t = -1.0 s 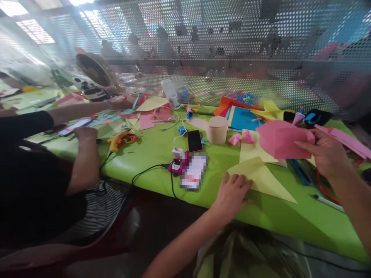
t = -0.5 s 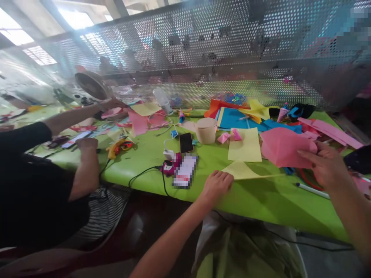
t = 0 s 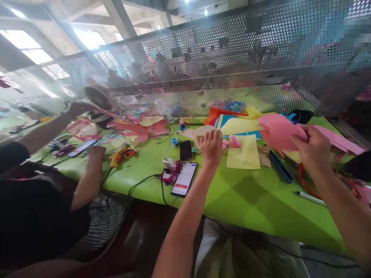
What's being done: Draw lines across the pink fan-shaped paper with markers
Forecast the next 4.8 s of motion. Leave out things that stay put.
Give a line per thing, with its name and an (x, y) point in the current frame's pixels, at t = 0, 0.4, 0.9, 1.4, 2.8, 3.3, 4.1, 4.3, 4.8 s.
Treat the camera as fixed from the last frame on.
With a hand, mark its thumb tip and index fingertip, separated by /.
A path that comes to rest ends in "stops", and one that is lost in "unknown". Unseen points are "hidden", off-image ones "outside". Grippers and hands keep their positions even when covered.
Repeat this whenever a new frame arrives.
pink fan-shaped paper: (281, 133) (241, 138) (243, 152) (248, 168) (251, 190) (251, 194) (251, 191) (252, 190) (254, 192)
pink fan-shaped paper: hidden hidden (240, 139) (227, 142) (212, 163) stops
yellow triangular paper scrap: (235, 126) (241, 149) (241, 145) (241, 142) stops
left hand: (219, 138)/(220, 137) (233, 154)/(234, 150) (234, 141)/(228, 137) (217, 144)/(217, 134) (246, 211)/(248, 197) (250, 221)/(248, 206) (241, 196)/(237, 193) (237, 196)/(233, 178) (251, 218)/(254, 202)
right hand: (288, 133)/(292, 129) (253, 144)/(244, 139) (251, 155)/(241, 154) (262, 170)/(245, 164) (262, 201)/(254, 197) (265, 199)/(257, 192) (261, 192)/(259, 179) (257, 189)/(259, 175) (278, 193)/(275, 184)

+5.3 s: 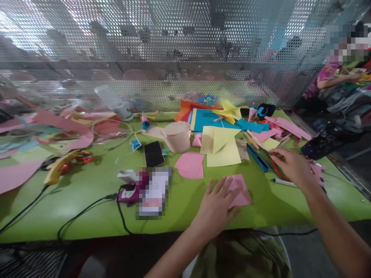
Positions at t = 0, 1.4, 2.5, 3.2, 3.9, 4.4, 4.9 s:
large yellow paper sheet: (224, 154) (218, 147) stops
left hand: (240, 206)/(240, 188) (224, 168)/(225, 159) (220, 167)/(221, 160) (219, 167)/(220, 160) (217, 167)/(219, 161) (218, 168)/(221, 162) (220, 170)/(222, 164)
right hand: (272, 155)/(269, 153) (266, 136)/(265, 137) unknown

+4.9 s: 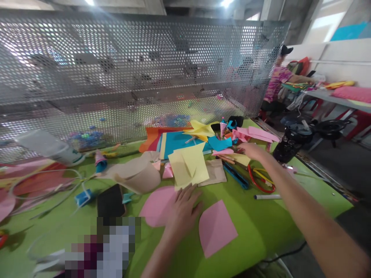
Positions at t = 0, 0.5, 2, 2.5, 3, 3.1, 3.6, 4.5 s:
cream marker: hidden hidden (237, 156) (220, 174) hidden hidden hidden hidden
left hand: (199, 201)/(201, 192) (198, 201)/(202, 191) (202, 196)/(205, 185) (209, 200)/(210, 192) (205, 201)/(208, 192) stops
right hand: (239, 150)/(239, 146) (241, 147)/(241, 143) (236, 159)/(235, 154) (217, 177)/(217, 172) unknown

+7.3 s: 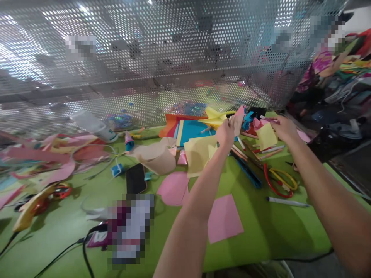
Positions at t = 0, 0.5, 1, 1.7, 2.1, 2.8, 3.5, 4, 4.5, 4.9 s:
pink marker: (270, 120) (271, 119) (254, 146) (247, 177) (241, 187) (257, 185) (250, 193) (247, 193) (246, 195) (249, 196)
small yellow paper square: (267, 137) (271, 146) stops
pink paper scrap: (239, 118) (248, 131) stops
left hand: (232, 123)/(232, 125) (246, 140)/(247, 133) (237, 154)/(239, 146) (243, 187)/(242, 183) (235, 199)/(230, 199) (219, 225)/(219, 225) (225, 235)/(225, 234) stops
right hand: (270, 122)/(268, 120) (271, 122)/(270, 119) (262, 145)/(260, 144) unknown

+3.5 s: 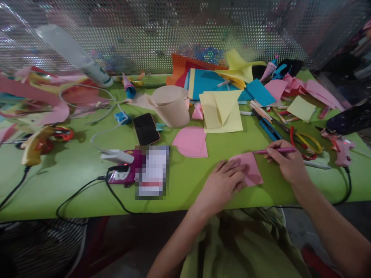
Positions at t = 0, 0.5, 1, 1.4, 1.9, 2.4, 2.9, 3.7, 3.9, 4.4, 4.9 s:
pink marker: (276, 151) (273, 151) (272, 152) (274, 154) (276, 158) (277, 163) (277, 166) (272, 152) (271, 152) (271, 155) (274, 166)
right hand: (265, 148)/(268, 150) (263, 149)/(264, 151) (262, 150)/(265, 153) (263, 153)/(266, 157) (265, 157)/(269, 162) (265, 163)/(269, 167) (265, 169)/(271, 173) (262, 153)/(264, 152) (261, 153)/(263, 152) (261, 155)/(264, 157) (263, 165)/(268, 169)

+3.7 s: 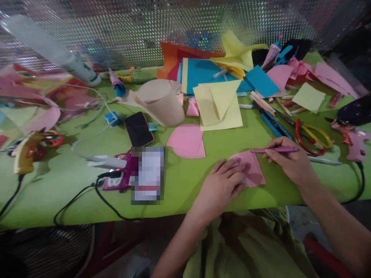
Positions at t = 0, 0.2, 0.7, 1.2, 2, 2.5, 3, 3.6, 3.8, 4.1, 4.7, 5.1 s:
pink marker: (275, 150) (275, 150) (275, 153) (278, 165) (280, 155) (271, 151) (271, 154) (276, 168) (277, 170) (277, 170) (274, 155) (278, 152)
left hand: (247, 186)/(245, 183) (247, 185)/(245, 184) (248, 186)/(246, 184) (248, 185)/(246, 182) (247, 187)/(246, 184) (247, 186)/(247, 182) (248, 186)/(247, 182) (248, 186)/(247, 180) (248, 186)/(247, 180) (248, 186)/(247, 181) (245, 186)/(243, 186) (232, 188)/(232, 186)
right hand: (264, 151)/(266, 150) (263, 151)/(266, 150) (263, 153)/(267, 155) (266, 164)/(271, 168) (269, 155)/(271, 156) (260, 152)/(262, 150) (261, 154)/(264, 156) (264, 169)/(268, 173) (264, 172)/(270, 176) (264, 173)/(270, 177) (267, 156)/(263, 153) (271, 153)/(267, 149)

